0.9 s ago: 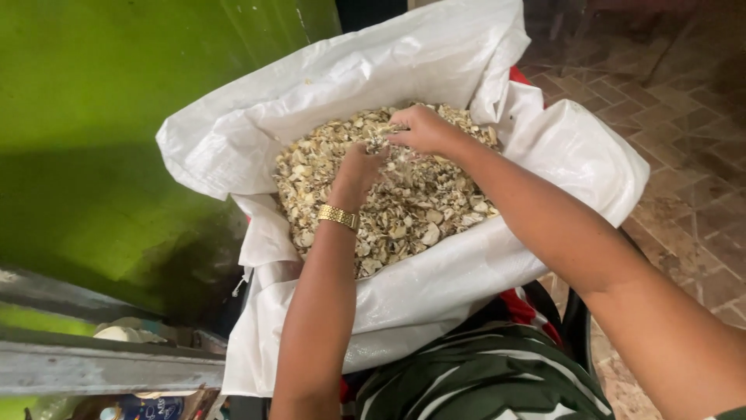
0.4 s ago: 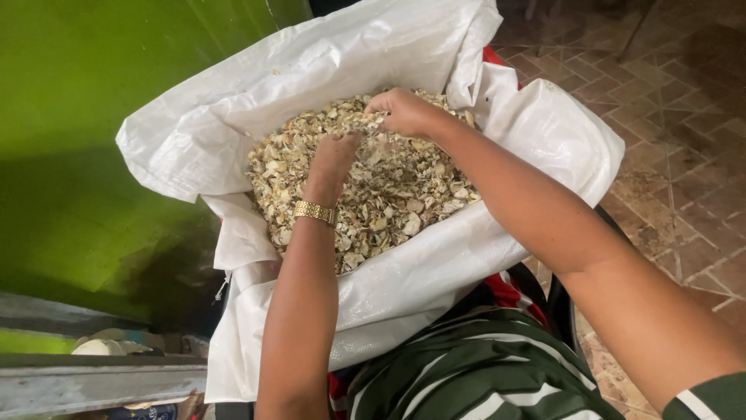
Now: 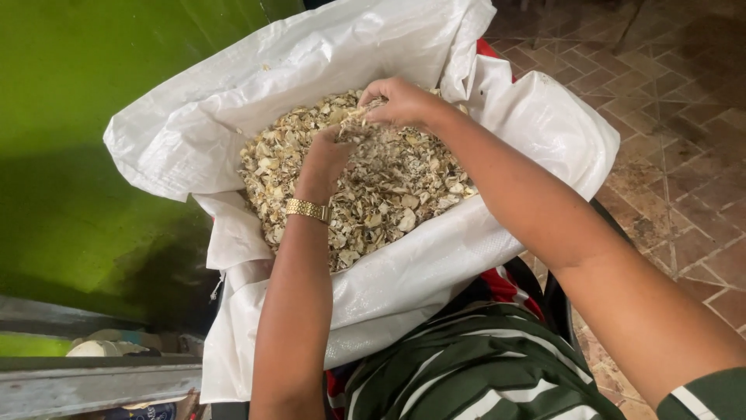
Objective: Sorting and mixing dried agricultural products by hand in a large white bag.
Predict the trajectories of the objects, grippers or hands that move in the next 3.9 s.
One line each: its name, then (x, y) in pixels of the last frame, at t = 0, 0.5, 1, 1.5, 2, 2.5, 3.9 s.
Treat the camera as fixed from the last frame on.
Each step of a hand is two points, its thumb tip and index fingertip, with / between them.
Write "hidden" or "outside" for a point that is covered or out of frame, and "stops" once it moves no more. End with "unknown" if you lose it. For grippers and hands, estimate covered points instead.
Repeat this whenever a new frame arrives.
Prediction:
dried beige chips: (359, 166) (358, 167) (357, 167) (356, 168) (349, 168) (350, 178) (341, 165)
left hand: (353, 147)/(338, 130) (343, 131)/(352, 139) (342, 126)/(337, 134) (352, 122)/(343, 143) (336, 171)/(331, 181) (351, 212)/(345, 219) (334, 160)/(325, 156)
right hand: (370, 117)/(366, 108) (371, 100)/(374, 116) (380, 90)/(374, 82) (370, 113)/(383, 124) (364, 178)/(376, 184) (356, 191)/(381, 192) (331, 142)/(331, 132)

